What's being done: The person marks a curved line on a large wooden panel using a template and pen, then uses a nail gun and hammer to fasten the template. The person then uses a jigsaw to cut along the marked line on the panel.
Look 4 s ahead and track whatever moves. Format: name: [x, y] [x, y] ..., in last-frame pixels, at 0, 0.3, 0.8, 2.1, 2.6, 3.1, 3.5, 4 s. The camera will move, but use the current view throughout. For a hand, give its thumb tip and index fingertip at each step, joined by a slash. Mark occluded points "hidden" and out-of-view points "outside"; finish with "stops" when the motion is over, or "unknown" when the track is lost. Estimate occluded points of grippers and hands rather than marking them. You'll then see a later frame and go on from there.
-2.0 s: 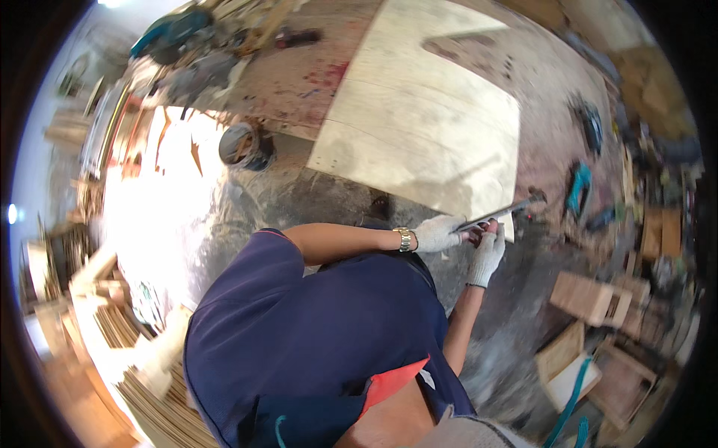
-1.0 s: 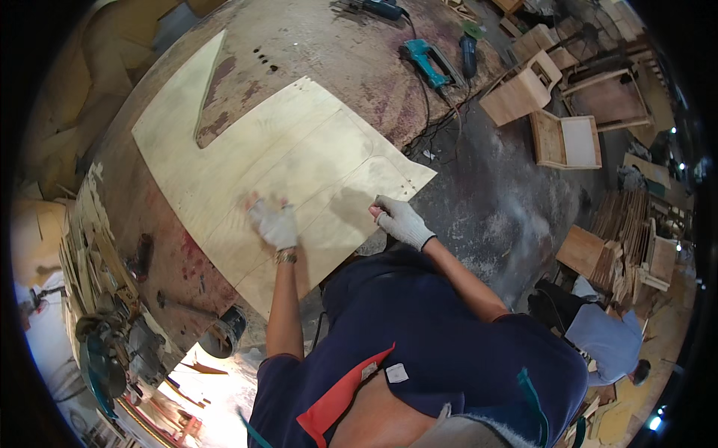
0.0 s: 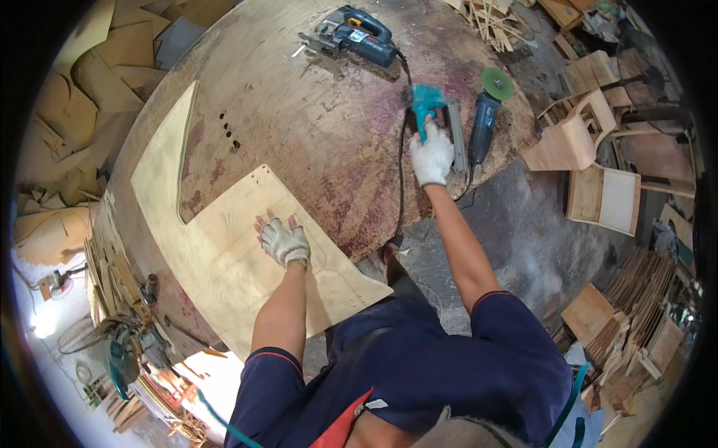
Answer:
large notched plywood panel: [249, 246] [249, 246] [249, 246] [249, 246] [249, 246] [252, 259] [250, 266] [251, 278]
teal nail gun: [435, 119] [443, 95] [449, 91] [449, 91] [449, 91] [449, 91] hidden hidden
dark blue corded jigsaw: [352, 37] [352, 37] [346, 35] [362, 198] [344, 252] [394, 385] [387, 389] [379, 393]
left hand: [291, 218]/[266, 211] [293, 220]/[268, 212] [296, 220]/[271, 211] [300, 219]/[277, 211] [293, 210]/[271, 199] [327, 309]/[314, 288] [308, 313]/[309, 298] [311, 328]/[303, 313]
right hand: [417, 137]/[429, 118] [412, 91]/[426, 78] [358, 66]/[361, 36] [412, 152]/[389, 165] [401, 225]/[373, 218] [445, 369]/[419, 365] [429, 375]/[406, 368] [391, 386]/[396, 378]

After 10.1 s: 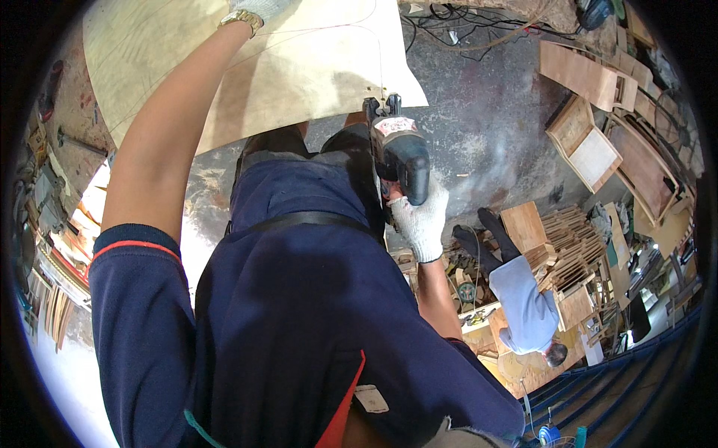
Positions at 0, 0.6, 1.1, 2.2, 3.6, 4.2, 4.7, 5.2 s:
dark blue corded jigsaw: [399, 150] [400, 148] [400, 149] [399, 144] [399, 136] [399, 131] [399, 128] [400, 123]
right hand: [395, 189]/[400, 172] [395, 188]/[399, 172] [396, 189]/[401, 174] [395, 185]/[399, 168] [395, 177]/[399, 161] [396, 172]/[402, 158] [394, 170]/[400, 156] [395, 165]/[401, 152]

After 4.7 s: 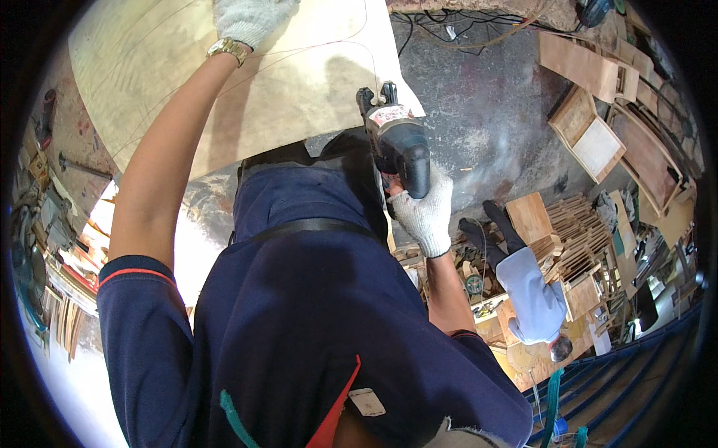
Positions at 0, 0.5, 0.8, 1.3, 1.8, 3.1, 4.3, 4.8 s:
dark blue corded jigsaw: [397, 139] [397, 135] [397, 132] [398, 129] [397, 126] [397, 115] [399, 102] [400, 96]
right hand: [394, 182]/[399, 167] [395, 177]/[400, 163] [394, 175]/[399, 162] [394, 172]/[399, 159] [393, 170]/[399, 154] [394, 160]/[399, 142] [398, 147]/[403, 131] [406, 140]/[410, 122]

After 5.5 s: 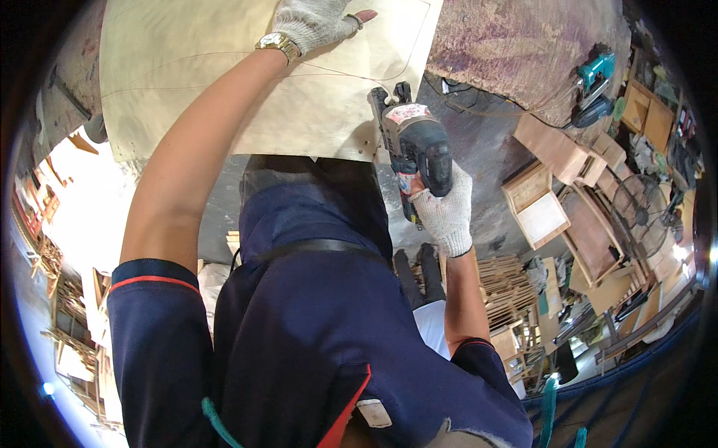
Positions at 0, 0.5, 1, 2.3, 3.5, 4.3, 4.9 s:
large notched plywood panel: [264, 28] [264, 28] [290, 41] [292, 70] [297, 71] [293, 70] [291, 65]
dark blue corded jigsaw: [414, 140] [425, 131] [428, 127] [423, 138] [419, 130] [410, 120] [402, 116]
left hand: [367, 10]/outside outside [266, 116]/[253, 122] [227, 134]/[230, 132] stops
right hand: [413, 180]/[419, 163] [433, 171]/[432, 153] [442, 157]/[441, 145] [439, 172]/[441, 160] [447, 170]/[442, 145] [447, 159]/[439, 137] [443, 154]/[434, 133]

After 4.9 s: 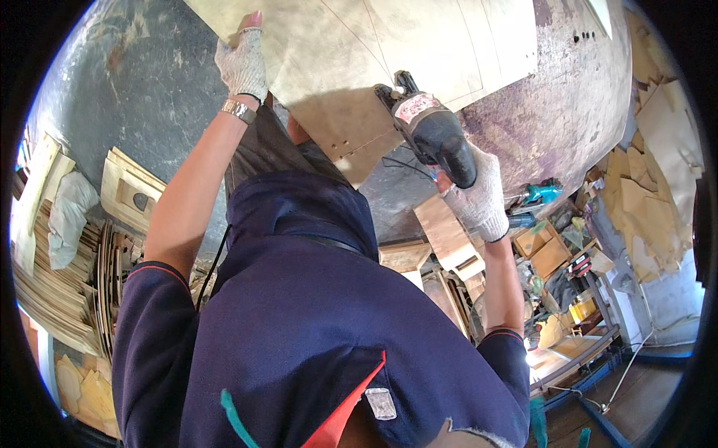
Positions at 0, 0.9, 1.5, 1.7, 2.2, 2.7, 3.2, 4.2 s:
large notched plywood panel: [384, 18] [383, 14] [382, 10] [381, 9] [379, 5] [374, 1] outside outside
dark blue corded jigsaw: [430, 128] [427, 118] [425, 111] [424, 108] [421, 104] [417, 99] [413, 93] [407, 82]
left hand: [260, 15]/[248, 20] [264, 16]/[248, 23] [266, 15]/[250, 25] [265, 15]/[250, 26] [266, 18]/[255, 28] [268, 19]/[254, 34] [268, 21]/[248, 39] [273, 23]/[260, 30]
right hand: [443, 178]/[443, 157] [442, 168]/[444, 150] [444, 161]/[443, 137] [444, 159]/[443, 138] [441, 156]/[445, 138] [438, 154]/[445, 137] [436, 150]/[440, 131] [434, 140]/[433, 120]

